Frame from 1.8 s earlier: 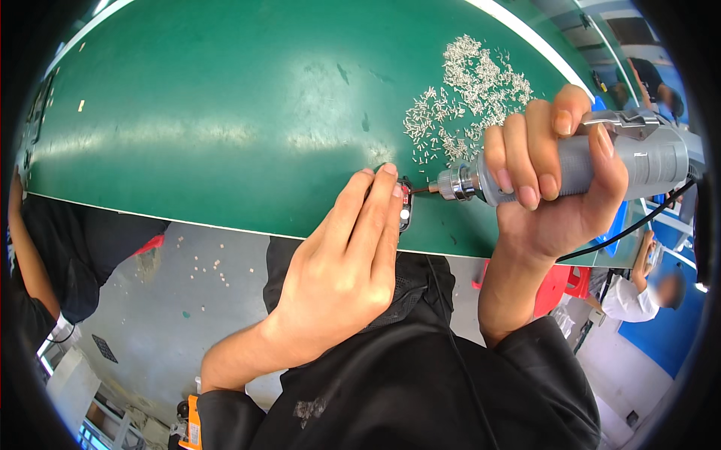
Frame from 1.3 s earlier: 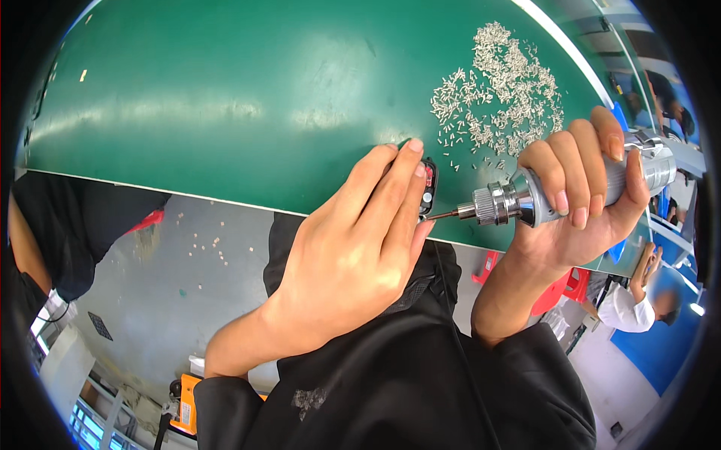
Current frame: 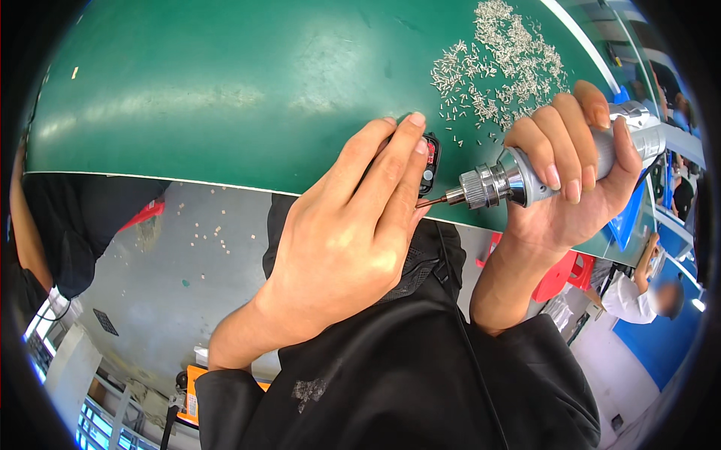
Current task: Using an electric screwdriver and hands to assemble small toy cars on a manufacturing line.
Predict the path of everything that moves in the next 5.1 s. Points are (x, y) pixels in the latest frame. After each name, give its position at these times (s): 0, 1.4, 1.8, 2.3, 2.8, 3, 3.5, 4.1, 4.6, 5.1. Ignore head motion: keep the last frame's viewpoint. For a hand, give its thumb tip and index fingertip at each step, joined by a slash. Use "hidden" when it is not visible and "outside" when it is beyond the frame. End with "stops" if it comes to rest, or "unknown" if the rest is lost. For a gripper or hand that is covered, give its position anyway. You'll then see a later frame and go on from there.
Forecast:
grey electric screwdriver: (563, 164) (603, 154) (599, 143) (619, 132) (651, 127) (654, 135) (642, 201) (626, 190) (622, 180) (617, 173)
small black and red toy car: (426, 165) (417, 169) (419, 171) (416, 170) (417, 168) (418, 166) (421, 160) (412, 161) stops
left hand: (393, 204)/(416, 152) (388, 200)/(409, 151) (388, 200)/(408, 151) (390, 197)/(408, 148) (391, 197)/(405, 149) (399, 199)/(409, 151) (409, 182)/(413, 145) (397, 180)/(408, 147) (394, 182)/(409, 145) (399, 193)/(415, 145)
right hand: (629, 129)/(611, 130) (658, 134)/(632, 119) (647, 122)/(618, 106) (646, 112)/(604, 89) (598, 65)/(546, 53) (618, 81)/(567, 59) (688, 205)/(652, 167) (671, 178)/(648, 160) (661, 161)/(639, 150) (657, 151)/(634, 139)

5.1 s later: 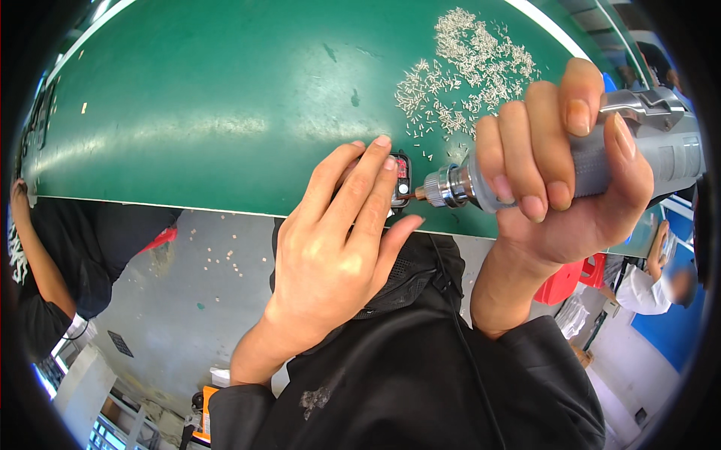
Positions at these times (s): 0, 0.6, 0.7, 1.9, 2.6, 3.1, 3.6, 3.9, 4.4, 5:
grey electric screwdriver: (575, 164) (567, 134) (566, 133) (616, 198) (588, 199) (587, 217) (608, 206) (615, 203) (620, 197) (603, 195)
small black and red toy car: (399, 180) (404, 185) (404, 185) (115, 101) (79, 106) stops
left hand: (383, 211)/(390, 166) (379, 215)/(392, 167) (380, 216)/(392, 167) (179, 83)/(155, 39) (401, 32)/(415, 24) (411, 59)/(416, 49) (407, 25)/(406, 8) (397, 66)/(390, 50) (365, 184)/(372, 191) (389, 195)/(406, 206)
right hand: (620, 132)/(586, 126) (604, 100)/(565, 88) (601, 99)/(563, 89) (615, 185)/(601, 182) (589, 190)/(578, 193) (587, 199)/(575, 200) (592, 186)/(582, 188) (596, 183)/(589, 185) (658, 178)/(644, 175) (661, 179)/(647, 174)

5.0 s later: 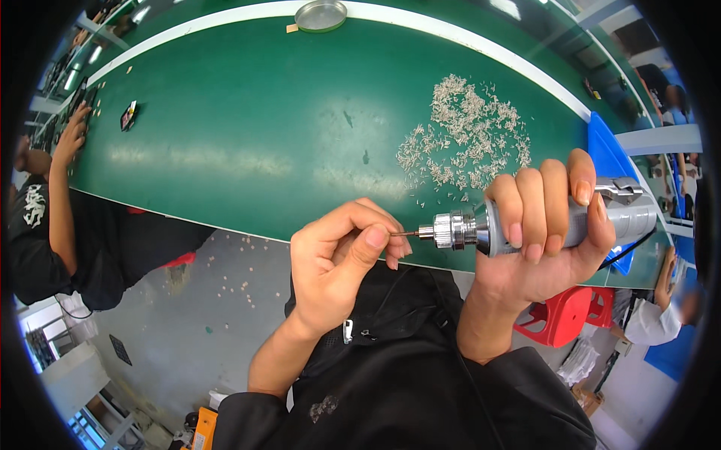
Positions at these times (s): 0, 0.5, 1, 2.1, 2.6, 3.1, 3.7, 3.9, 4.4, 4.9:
grey electric screwdriver: (549, 223) (566, 220) (560, 209) (510, 236) (452, 262) (424, 269) (438, 260) (441, 258) (486, 223) (458, 194)
small black and red toy car: outside outside outside (345, 206) (350, 219) (360, 224) (369, 224) (366, 224) (368, 238) (371, 234)
left hand: (383, 230)/(397, 241) (416, 238)/(418, 241) (249, 28)/(246, 30) (328, 227)/(341, 197) (323, 234)/(337, 202) (331, 241)/(345, 215) (353, 262)/(357, 224) (355, 258)/(355, 225) (337, 261)/(345, 229) (339, 251)/(348, 231)
right hand: (606, 200)/(588, 199) (590, 201)/(575, 204) (579, 191)/(568, 193) (531, 215)/(516, 221) (439, 260)/(428, 264) (391, 274)/(383, 275) (395, 267)/(387, 255) (397, 268)/(390, 254) (566, 206)/(526, 197) (527, 159)/(486, 159)

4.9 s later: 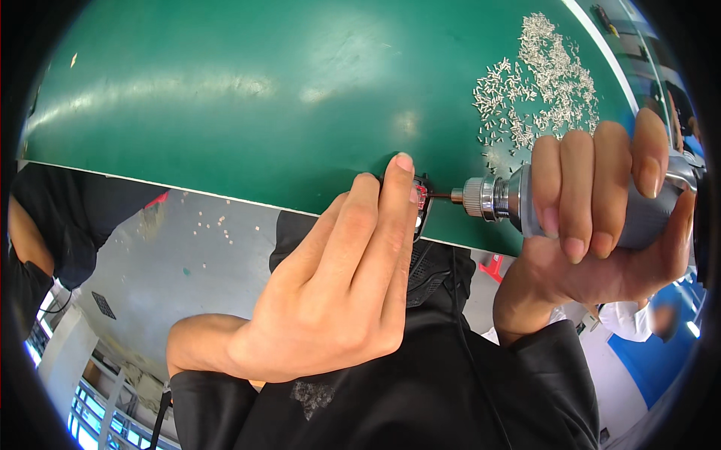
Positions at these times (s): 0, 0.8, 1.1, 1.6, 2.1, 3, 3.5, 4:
grey electric screwdriver: (591, 200) (673, 245) (650, 252) (601, 257) (609, 254) (610, 253) (606, 258) (604, 242)
small black and red toy car: (418, 205) (420, 211) (144, 89) hidden hidden hidden hidden hidden
small black and red toy car: hidden hidden hidden hidden outside (631, 212) stops
small black and red toy car: (631, 62) (631, 62) (631, 62) (631, 62) outside (635, 187) stops
left hand: (361, 220)/(382, 195) (368, 236)/(395, 204) (147, 116)/(125, 68) unknown
right hand: (688, 219)/(653, 184) (667, 258)/(628, 226) (663, 248)/(651, 236) (609, 247)/(599, 246) (608, 252)/(601, 249) (616, 247)/(608, 246) (616, 250)/(611, 250) (619, 233)/(614, 226)

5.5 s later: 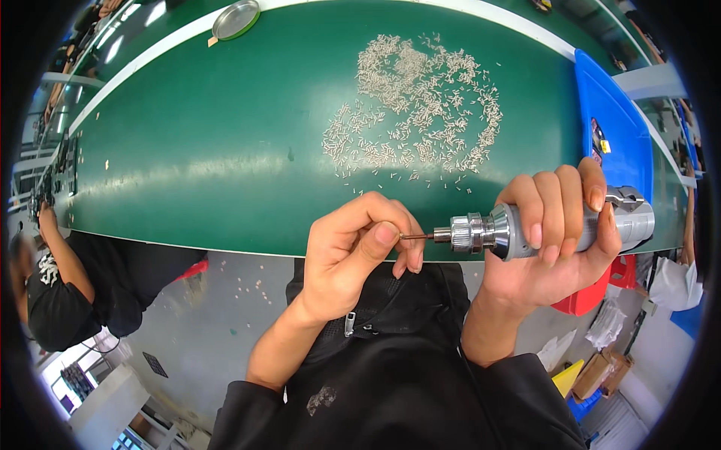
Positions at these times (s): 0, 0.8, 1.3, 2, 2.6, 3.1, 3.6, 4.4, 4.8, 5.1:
grey electric screwdriver: (552, 227) (559, 239) (492, 215) (562, 210) (560, 219) (563, 222) (542, 230) (392, 272) (397, 267) (404, 276)
small black and red toy car: (542, 4) (542, 4) (542, 4) (542, 4) outside outside (267, 188) (300, 236) (309, 226) (302, 232)
left hand: (389, 227)/(408, 240) (432, 236)/(426, 234) (456, 235)/(451, 239) (405, 68)/(393, 63) outside outside (264, 213)/(271, 172) (306, 251)/(310, 221) (318, 267)/(315, 228) (314, 257)/(318, 225)
right hand: (615, 208)/(601, 204) (595, 193)/(592, 154) (616, 197)/(598, 196) (573, 195)/(560, 192) (557, 215)/(547, 211) (567, 209)/(552, 208) (578, 207)/(568, 210) (355, 270)/(351, 265) (358, 271)/(351, 264) (425, 288)/(392, 264)

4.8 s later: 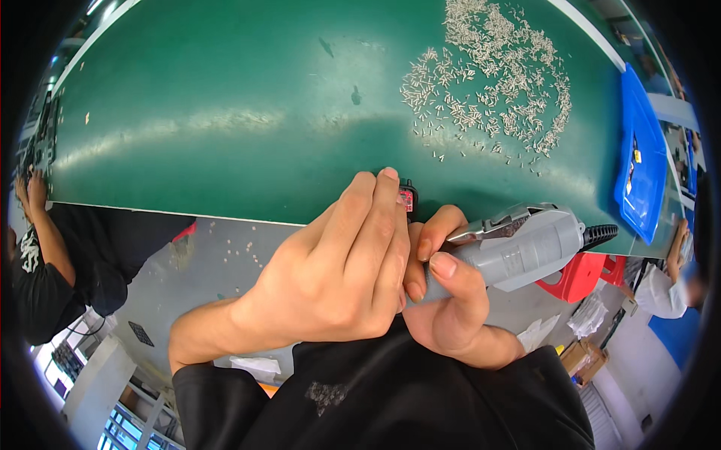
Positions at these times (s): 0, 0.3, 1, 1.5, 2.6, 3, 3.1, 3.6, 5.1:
grey electric screwdriver: (490, 255) (521, 271) (551, 183) (523, 182) (607, 227) (608, 227) (607, 227) (609, 236) (594, 259)
small black and red toy car: (406, 199) (398, 207) (370, 193) (354, 202) (69, 101) (69, 101) (69, 101) hidden hidden
left hand: (372, 246)/(379, 198) (367, 233)/(385, 195) (364, 218)/(380, 192) (369, 228)/(378, 201) (379, 64)/(397, 48) (384, 65)/(407, 55) (383, 64)/(407, 55) (339, 134)/(342, 129) (456, 253)/(448, 252)
right hand: (444, 258)/(428, 247) (544, 287)/(505, 256) (665, 187)/(619, 165) (617, 204)/(576, 186) (625, 219)/(616, 218) (625, 219)/(616, 218) (625, 219)/(616, 218) (627, 225)/(619, 224) (657, 268)/(653, 245)

